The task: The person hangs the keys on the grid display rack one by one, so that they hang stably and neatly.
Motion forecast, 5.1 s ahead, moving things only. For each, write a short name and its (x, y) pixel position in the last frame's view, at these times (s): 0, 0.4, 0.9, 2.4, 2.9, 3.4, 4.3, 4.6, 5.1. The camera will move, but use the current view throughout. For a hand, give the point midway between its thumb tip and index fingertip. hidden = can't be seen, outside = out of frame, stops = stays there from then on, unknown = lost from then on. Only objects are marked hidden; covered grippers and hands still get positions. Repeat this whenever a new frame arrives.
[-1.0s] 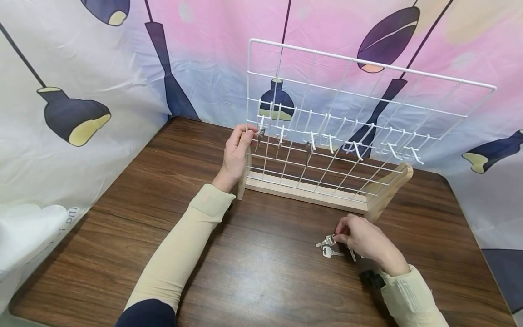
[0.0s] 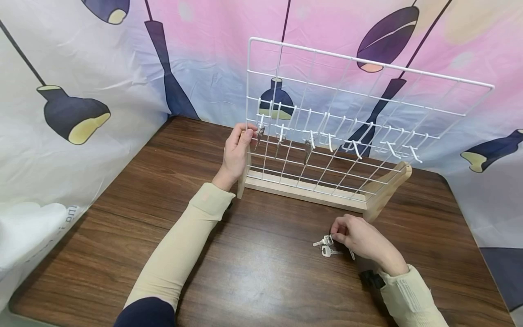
silver key on a ring: (324, 241) (322, 241) (322, 238) (327, 194) (328, 180) (324, 170) (328, 163) stops
right hand: (328, 236) (326, 235) (325, 233) (329, 195) (329, 180) (327, 169) (328, 159) stops

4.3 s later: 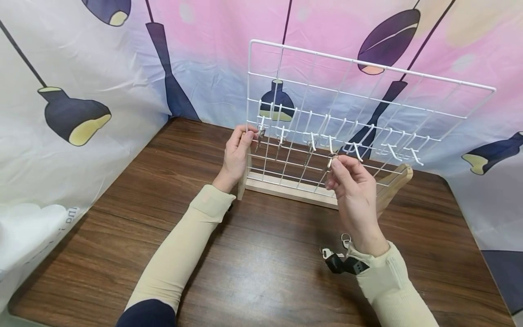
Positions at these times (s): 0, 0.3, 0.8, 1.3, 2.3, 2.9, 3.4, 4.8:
silver key on a ring: (328, 165) (328, 164) (328, 164) (327, 154) stops
right hand: (329, 161) (329, 161) (327, 160) (330, 165) (318, 241) (318, 249) (318, 251) (314, 252)

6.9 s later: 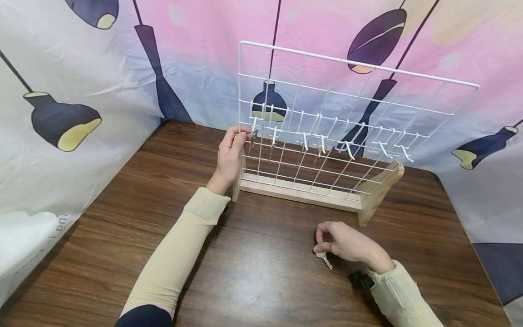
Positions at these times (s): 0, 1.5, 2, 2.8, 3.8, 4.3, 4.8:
square-headed silver key on a ring: (324, 258) (316, 237) (318, 217) (338, 183) (346, 173) stops
right hand: (312, 249) (317, 233) (321, 214) (343, 182) (350, 169) stops

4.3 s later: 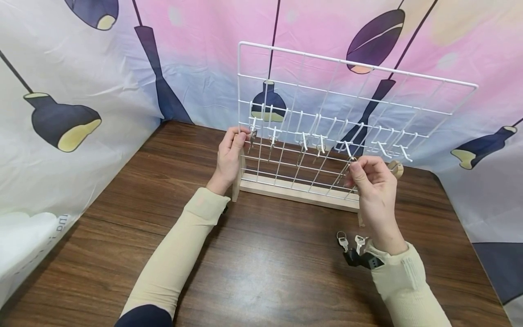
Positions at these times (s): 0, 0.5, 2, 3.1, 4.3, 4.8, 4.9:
right hand: (348, 167) (348, 165) (352, 187) (336, 237) stops

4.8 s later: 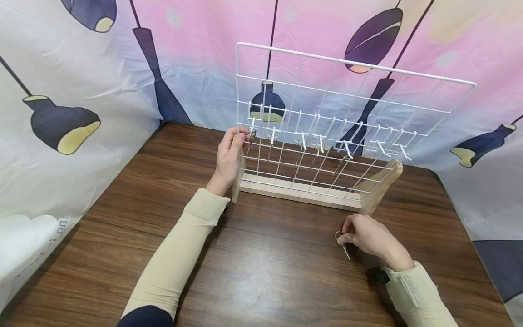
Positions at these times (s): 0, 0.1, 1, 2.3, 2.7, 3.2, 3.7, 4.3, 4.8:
long silver key on a ring: (343, 245) (343, 246) (342, 245) (336, 228) (338, 223) (343, 205) (357, 190) (370, 183) (378, 177)
right hand: (335, 238) (335, 238) (337, 237) (339, 225) (341, 220) (349, 205) (365, 188) (376, 178) (381, 174)

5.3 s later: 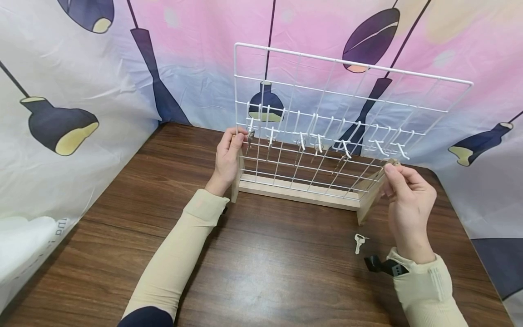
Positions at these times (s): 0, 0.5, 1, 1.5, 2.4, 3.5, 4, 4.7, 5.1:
long silver key on a ring: (380, 174) (381, 171) (381, 170) (380, 170) (372, 162) stops
right hand: (382, 169) (384, 166) (384, 166) (384, 166) (381, 169) (385, 184) (356, 218) (357, 238) (355, 240)

